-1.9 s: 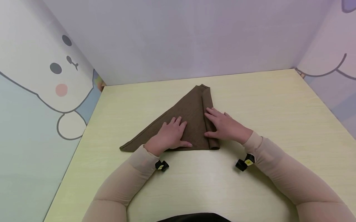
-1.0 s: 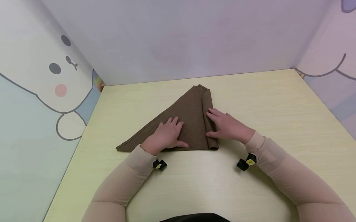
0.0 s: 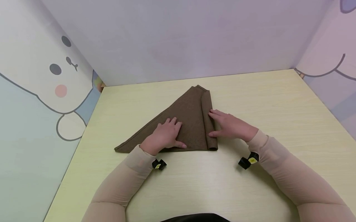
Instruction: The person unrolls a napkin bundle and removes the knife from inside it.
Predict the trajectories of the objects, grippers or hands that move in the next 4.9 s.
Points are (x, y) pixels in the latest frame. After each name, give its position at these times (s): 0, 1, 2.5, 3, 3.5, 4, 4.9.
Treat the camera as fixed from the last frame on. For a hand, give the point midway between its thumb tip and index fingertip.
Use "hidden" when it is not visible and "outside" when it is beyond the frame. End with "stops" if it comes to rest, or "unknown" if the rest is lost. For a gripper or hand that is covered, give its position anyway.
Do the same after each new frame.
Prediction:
left hand: (183, 135) (192, 136) stops
right hand: (211, 124) (203, 124) (205, 127) unknown

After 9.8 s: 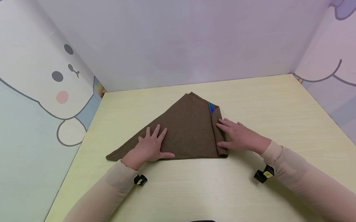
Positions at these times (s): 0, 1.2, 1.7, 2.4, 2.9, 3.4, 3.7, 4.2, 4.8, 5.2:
right hand: (219, 135) (222, 135) (209, 133) (207, 136) unknown

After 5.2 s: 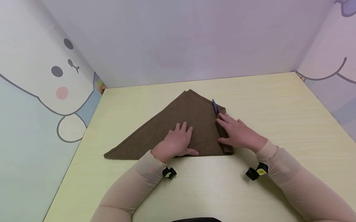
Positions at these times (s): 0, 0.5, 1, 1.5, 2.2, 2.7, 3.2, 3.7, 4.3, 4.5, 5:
iridescent table knife: (216, 110) (217, 111) (222, 112) (221, 113) (222, 113) (222, 112) (223, 114) (224, 115) (226, 116) (226, 116) (230, 115)
right hand: (219, 130) (222, 129) (224, 129) (227, 128) (228, 127) (221, 132) (227, 131) (229, 131) (233, 130) (234, 129) (237, 129)

